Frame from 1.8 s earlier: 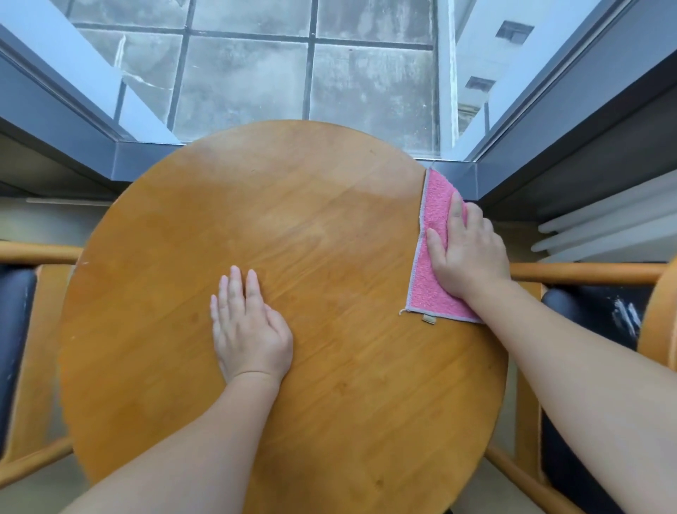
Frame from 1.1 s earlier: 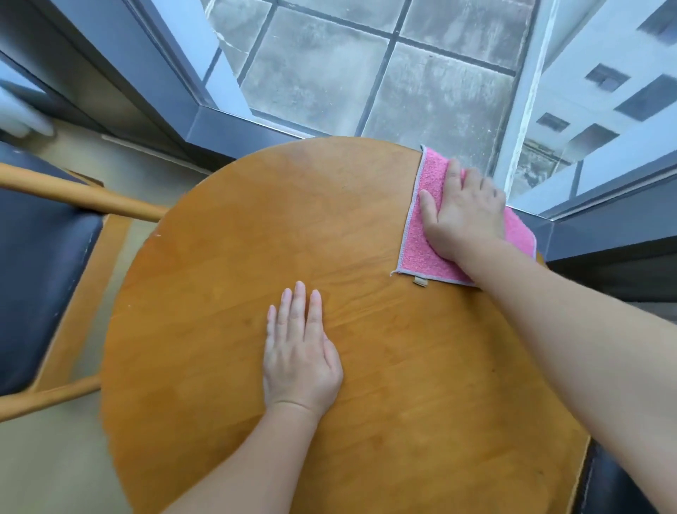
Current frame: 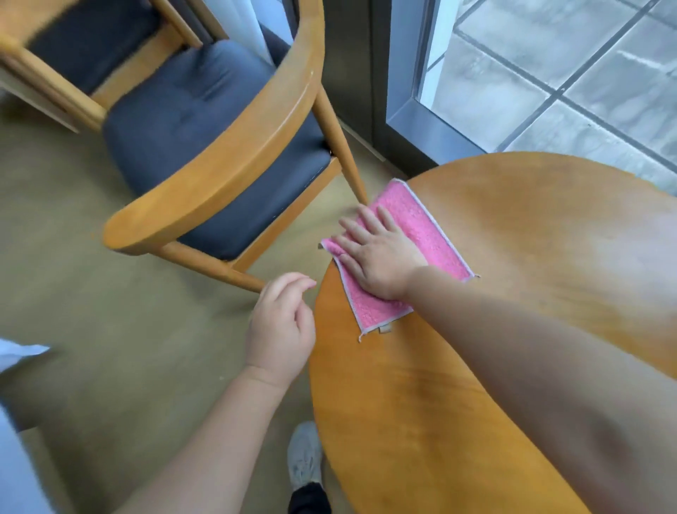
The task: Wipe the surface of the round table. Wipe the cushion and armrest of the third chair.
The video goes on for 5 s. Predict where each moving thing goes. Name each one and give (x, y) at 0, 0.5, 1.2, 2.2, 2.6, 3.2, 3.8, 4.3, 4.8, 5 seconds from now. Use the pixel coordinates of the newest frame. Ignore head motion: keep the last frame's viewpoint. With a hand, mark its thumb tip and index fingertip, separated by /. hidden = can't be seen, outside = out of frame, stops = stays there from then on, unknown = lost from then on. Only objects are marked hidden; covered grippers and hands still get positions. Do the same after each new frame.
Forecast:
pink cleaning cloth: (396, 255) (166, 405) hidden hidden hidden hidden hidden outside outside outside
left hand: (295, 300)/(311, 285) (75, 341)/(132, 295) unknown
right hand: (339, 251)/(337, 236) (116, 286)/(179, 325) unknown

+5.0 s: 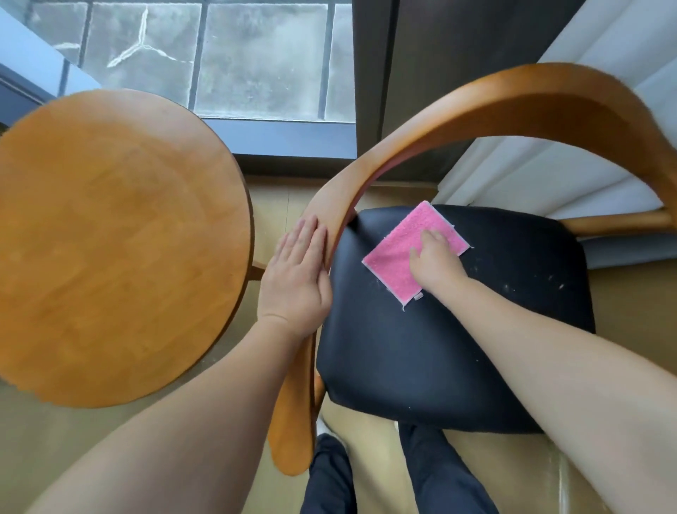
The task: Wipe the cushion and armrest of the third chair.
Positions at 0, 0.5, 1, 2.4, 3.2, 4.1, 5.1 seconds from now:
pink cleaning cloth: (414, 251) (404, 251) (388, 240) (361, 359) (380, 338) (397, 254) (407, 384)
left hand: (325, 261)/(322, 221) (328, 260)/(324, 218) (325, 261)/(323, 220) (324, 260)/(322, 215) (328, 267)/(334, 222) (330, 263)/(335, 223) (347, 298)/(347, 297)
right hand: (416, 247)/(426, 228) (387, 237)/(401, 212) (363, 226)/(371, 206) (327, 365)/(326, 337) (349, 328)/(354, 301) (369, 241)/(380, 215) (381, 372)/(389, 346)

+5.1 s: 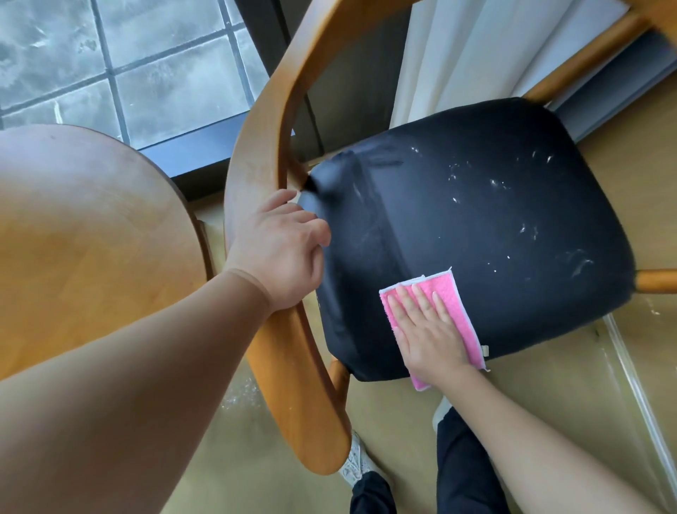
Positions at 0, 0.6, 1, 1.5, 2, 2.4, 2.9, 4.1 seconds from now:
pink cleaning cloth: (433, 329) (382, 188) (385, 170) (438, 265) (463, 318) (464, 317) (454, 239) (501, 292)
left hand: (317, 240)/(322, 246) (313, 234)/(316, 250) (312, 229)/(315, 249) (316, 232)/(313, 250) (309, 231)/(313, 244) (384, 288)/(382, 265) (384, 289)/(367, 263) (384, 288)/(367, 262)
right hand: (400, 327)/(398, 297) (348, 181)/(344, 155) (352, 161)/(351, 141) (407, 257)/(408, 225) (431, 313)/(433, 282) (431, 316)/(430, 286) (422, 238)/(415, 207) (469, 292)/(469, 263)

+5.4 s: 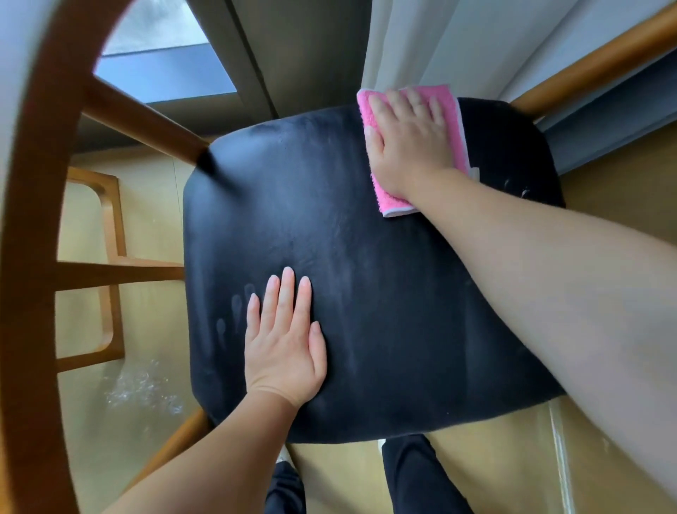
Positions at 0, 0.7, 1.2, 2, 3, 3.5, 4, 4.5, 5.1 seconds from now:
pink cleaning cloth: (416, 149) (478, 316) (490, 363) (474, 157) (545, 358) (540, 257) (486, 144) (459, 226) (444, 301)
left hand: (311, 322)/(298, 280) (313, 319)/(297, 275) (354, 311)/(344, 265) (354, 313)/(343, 269) (352, 310)/(339, 267) (352, 312)/(339, 269) (353, 314)/(344, 269) (354, 311)/(345, 269) (283, 436)/(287, 404)
right hand: (375, 130)/(378, 98) (440, 306)/(447, 260) (456, 357)/(461, 317) (438, 130)/(443, 94) (525, 333)/(556, 299) (529, 224)/(563, 193) (454, 110)/(453, 91) (419, 221)/(413, 175) (399, 296)/(400, 244)

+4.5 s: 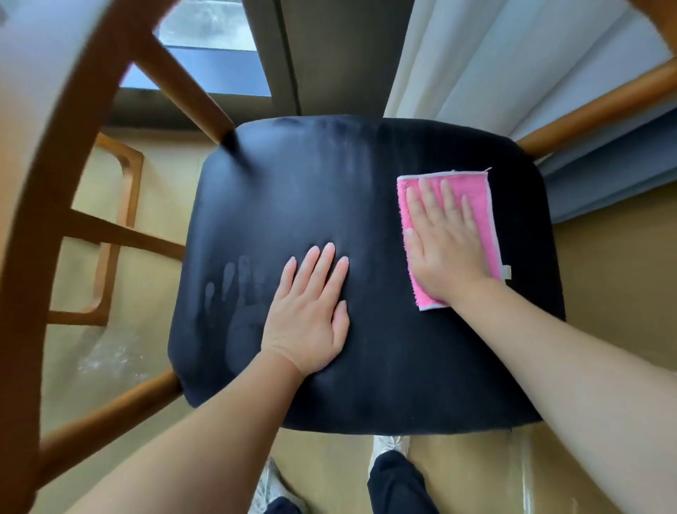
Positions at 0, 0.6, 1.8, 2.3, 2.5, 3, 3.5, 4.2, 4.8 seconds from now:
pink cleaning cloth: (451, 240) (426, 307) (407, 369) hidden hidden hidden hidden outside outside
left hand: (338, 302)/(337, 263) (245, 408)/(256, 380) outside/(172, 497) unknown
right hand: (414, 227)/(416, 187) (384, 294)/(393, 247) (372, 367)/(363, 326) unknown

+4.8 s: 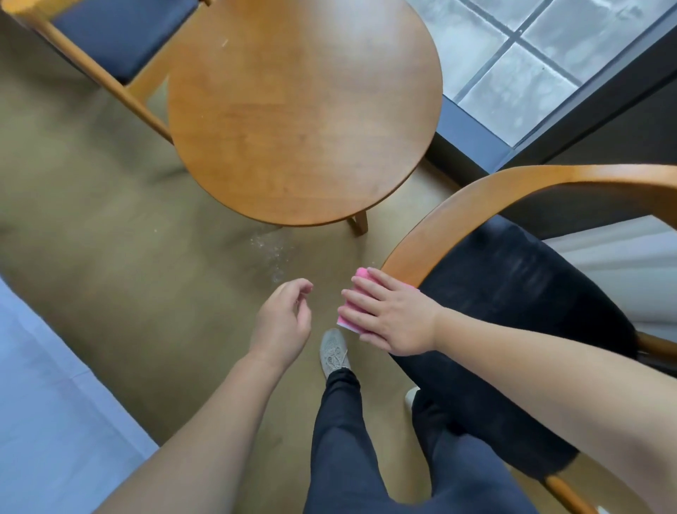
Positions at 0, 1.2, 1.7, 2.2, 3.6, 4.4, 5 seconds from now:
pink cleaning cloth: (362, 303) (419, 230) (458, 200) (498, 179) (651, 174) (665, 173) outside
left hand: (300, 301)/(309, 288) (372, 272)/(375, 257) (459, 229)/(434, 206) (461, 232)/(433, 203) (465, 230)/(437, 200) (551, 216)/(584, 166) (551, 222)/(584, 167)
right hand: (359, 332)/(349, 308) (414, 233)/(410, 226) (457, 195)/(453, 187) (497, 174)/(492, 167) (636, 190)/(649, 149) (652, 184)/(666, 146) outside

